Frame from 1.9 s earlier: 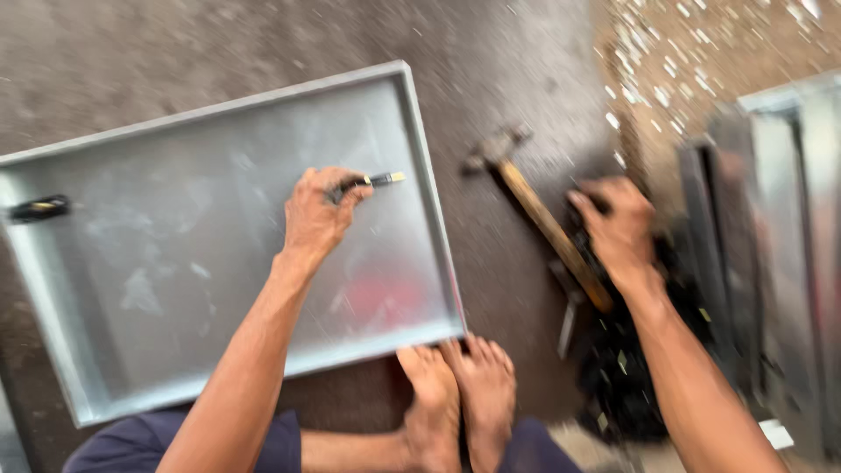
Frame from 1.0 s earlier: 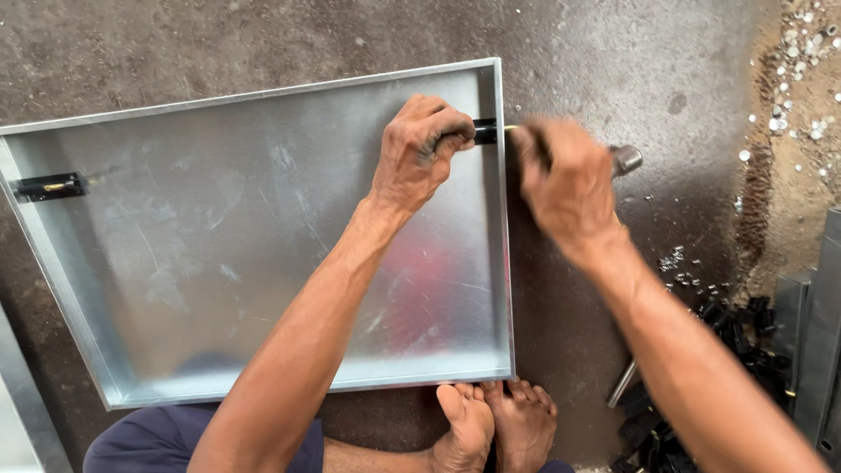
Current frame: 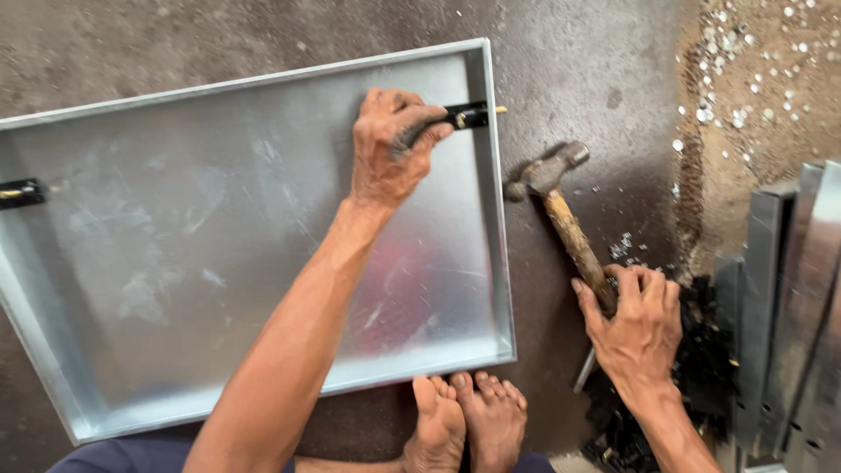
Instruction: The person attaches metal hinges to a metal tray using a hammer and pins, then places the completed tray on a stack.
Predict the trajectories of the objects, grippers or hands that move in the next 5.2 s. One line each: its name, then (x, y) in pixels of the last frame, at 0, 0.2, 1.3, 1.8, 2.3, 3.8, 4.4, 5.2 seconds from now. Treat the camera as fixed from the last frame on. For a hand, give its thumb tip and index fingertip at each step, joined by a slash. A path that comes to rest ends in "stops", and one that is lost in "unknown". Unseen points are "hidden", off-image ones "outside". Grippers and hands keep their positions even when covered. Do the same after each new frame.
wooden-handled hammer: (573, 234) (591, 227) (631, 151) (668, 190) (599, 222) (674, 255) (607, 214) (697, 88)
black hinge with brass pin: (465, 117) (460, 127) (475, 136) (476, 144) stops
thin metal punch rod: (585, 371) (585, 371) (585, 371) (611, 320) (482, 60) (566, 280) stops
thick steel cylinder punch: (600, 319) (600, 319) hidden hidden hidden (633, 286) (473, 40) (489, 51)
left hand: (449, 129)/(440, 114) (451, 128)/(441, 112) (454, 152)/(449, 118) (581, 328)/(601, 325) (489, 67)/(484, 57) (596, 307)/(612, 305) (465, 58)/(479, 17) (472, 67)/(487, 37)
right hand: (578, 284)/(616, 264) (608, 286)/(625, 270) (626, 239)/(621, 266) (659, 260)/(644, 288) (607, 290)/(605, 319) (674, 310)/(654, 337) (615, 282)/(598, 311) (587, 233)/(585, 209)

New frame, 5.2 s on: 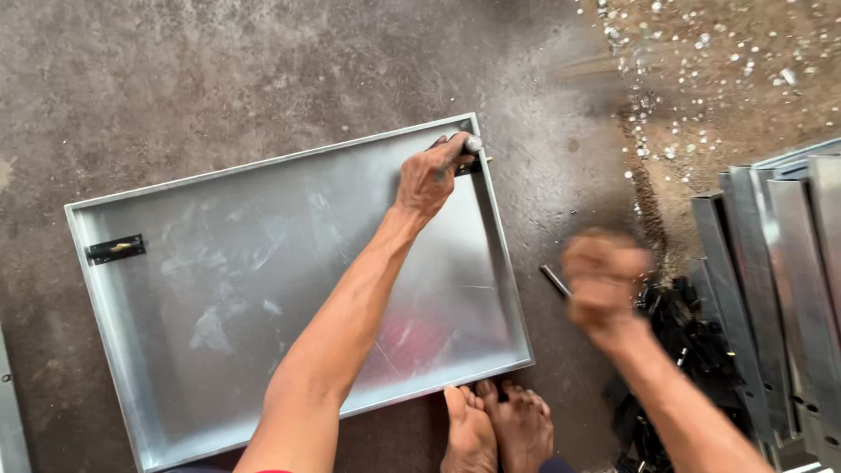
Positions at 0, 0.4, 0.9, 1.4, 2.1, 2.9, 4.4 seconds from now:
shallow metal tray: (309, 286) (309, 286) (309, 286) (319, 304) (302, 322) (302, 297) (312, 299)
wooden-handled hammer: (598, 145) (590, 325) (593, 356) (583, 327) (569, 300) (580, 276) (527, 244)
black hinge with brass pin: (468, 167) (468, 167) (482, 172) (468, 196) (459, 227) (455, 189) (462, 180)
thick steel cylinder punch: (470, 146) (522, 231) (547, 245) stops
left hand: (461, 156)/(468, 137) (500, 230)/(508, 228) (450, 174)/(445, 160) (409, 417)/(394, 414) (407, 429)/(390, 437) (430, 172)/(403, 138) (449, 177)/(416, 144)
right hand: (555, 240)/(555, 233) (613, 367)/(629, 371) (613, 290)/(620, 274) (593, 328)/(593, 315) (555, 300)/(563, 275) (587, 349)/(593, 330) (538, 301)/(541, 326)

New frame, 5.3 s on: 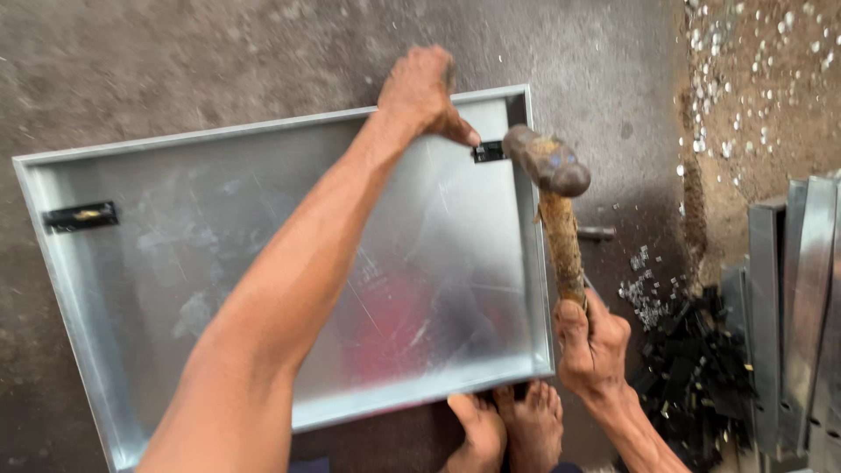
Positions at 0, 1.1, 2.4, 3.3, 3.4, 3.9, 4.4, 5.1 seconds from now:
shallow metal tray: (305, 269) (305, 269) (289, 282) outside outside outside outside hidden
wooden-handled hammer: (561, 236) (583, 204) (558, 223) stops
black hinge with brass pin: (493, 151) (493, 151) (456, 153) outside outside hidden hidden hidden
left hand: (475, 143)/(439, 105) (477, 141)/(450, 70) (385, 375)/(389, 401) outside outside outside (288, 363)/(289, 345) outside
right hand: (573, 309)/(564, 318) (573, 284)/(559, 304) (427, 384)/(442, 374) outside outside outside (346, 347)/(364, 300) outside

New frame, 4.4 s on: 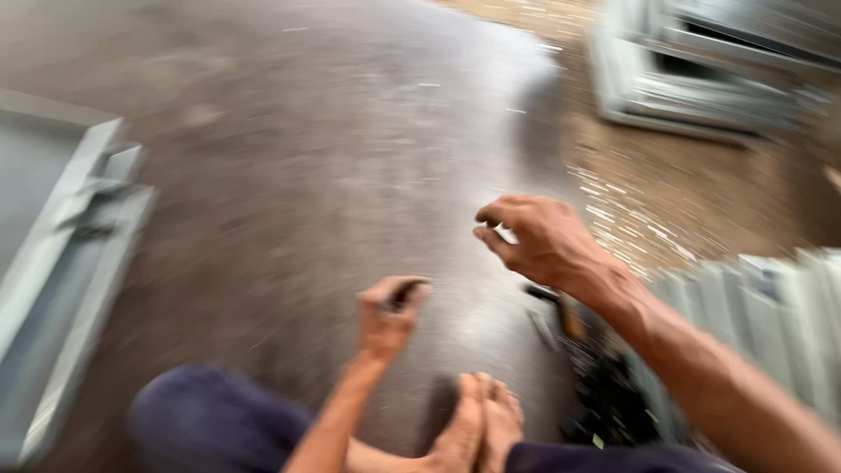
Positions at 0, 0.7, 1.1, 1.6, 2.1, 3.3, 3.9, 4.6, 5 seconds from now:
shallow metal tray: hidden outside (746, 302) (379, 247) (376, 249) stops
black hinge with brass pin: hidden hidden hidden hidden hidden (449, 306) (463, 309) stops
left hand: (423, 285)/(422, 280) outside (485, 255)/(473, 193) (209, 256)/(205, 223) (454, 352)/(434, 345) (435, 322)/(436, 300) (442, 323)/(445, 316) (448, 327)/(447, 312) (451, 326)/(447, 315)
right hand: (485, 236)/(489, 228) outside outside/(698, 459) (468, 361)/(454, 346) (630, 411)/(641, 393) (576, 377)/(583, 375) (493, 330)/(491, 323) (486, 312)/(486, 299) (470, 329)/(478, 329)

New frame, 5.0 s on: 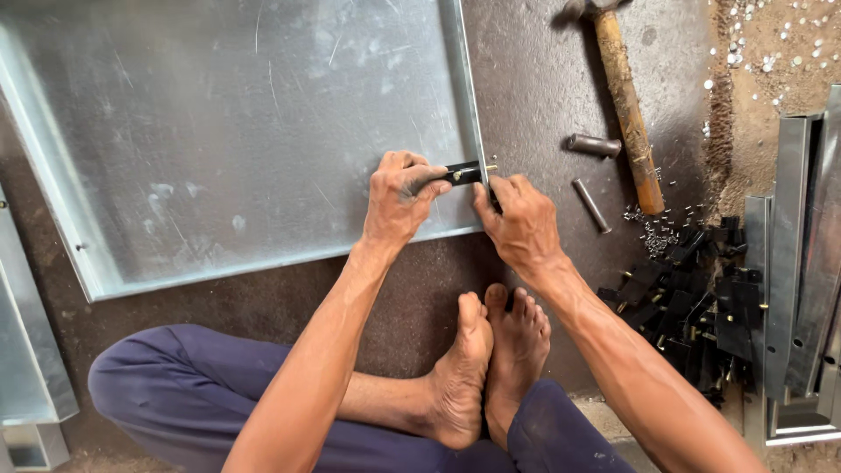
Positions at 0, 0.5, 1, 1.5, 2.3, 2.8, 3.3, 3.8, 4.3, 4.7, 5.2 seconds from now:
wooden-handled hammer: (626, 100) (626, 100) (620, 76) (546, 222) (672, 216) (618, 245) (799, 219) (581, 213) (622, 270) (617, 251) (835, 272)
black hinge with brass pin: (460, 173) (484, 160) (486, 160) (483, 168) (495, 158) stops
thin metal punch rod: (591, 206) (591, 206) (591, 206) (591, 206) (579, 215) (481, 121) (492, 140) (491, 140) (596, 316) stops
thick steel cylinder punch: (594, 146) (594, 146) (594, 146) (594, 146) (594, 146) (594, 146) (594, 146) (594, 146) (608, 123) (491, 129) (498, 153)
left hand: (449, 189)/(444, 173) (476, 171)/(472, 158) (474, 174)/(469, 160) (474, 171)/(466, 172) (548, 211)/(585, 198) (488, 122)/(498, 105) (489, 147)/(497, 128) (485, 140)/(496, 127) (620, 138)/(611, 118) (479, 138)/(498, 115) (480, 150)/(499, 140)
right hand: (476, 192)/(490, 188) (536, 159)/(547, 160) (641, 113)/(644, 129) (551, 270)/(553, 290) (651, 280)/(621, 300) (617, 305)/(599, 332) (711, 308)/(654, 304) (596, 269)/(603, 291) (631, 322)/(622, 337) (625, 304)/(618, 334) (715, 330)/(678, 309)

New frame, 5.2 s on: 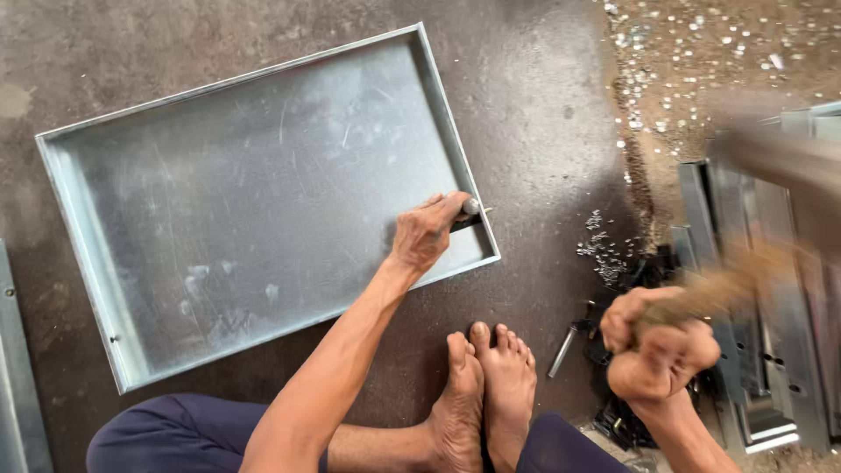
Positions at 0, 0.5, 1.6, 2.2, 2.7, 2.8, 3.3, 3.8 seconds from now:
shallow metal tray: (269, 204) (269, 204) (269, 204) (252, 203) (261, 201) (261, 201) (256, 209) (263, 210)
wooden-handled hammer: (736, 276) (780, 316) (578, 312) (578, 312) (593, 330) (601, 328) (511, 272) (522, 278)
black hinge with brass pin: (465, 221) (465, 221) (459, 210) (466, 161) (450, 205) (449, 203) (454, 206) (463, 205)
thick steel cylinder punch: (469, 208) (471, 195) (517, 271) stops
left hand: (454, 206)/(468, 197) (462, 200)/(466, 187) (448, 226)/(441, 212) (421, 243)/(393, 243) (426, 279)/(411, 272) (426, 279)/(412, 273) (426, 280)/(418, 276) (434, 281)/(423, 275)
right hand: (659, 334)/(631, 321) (636, 317)/(608, 304) (562, 172)/(562, 168) (437, 224)/(448, 210) (602, 366)/(633, 351) (609, 366)/(638, 354) (522, 331)/(524, 342) (528, 333)/(536, 353)

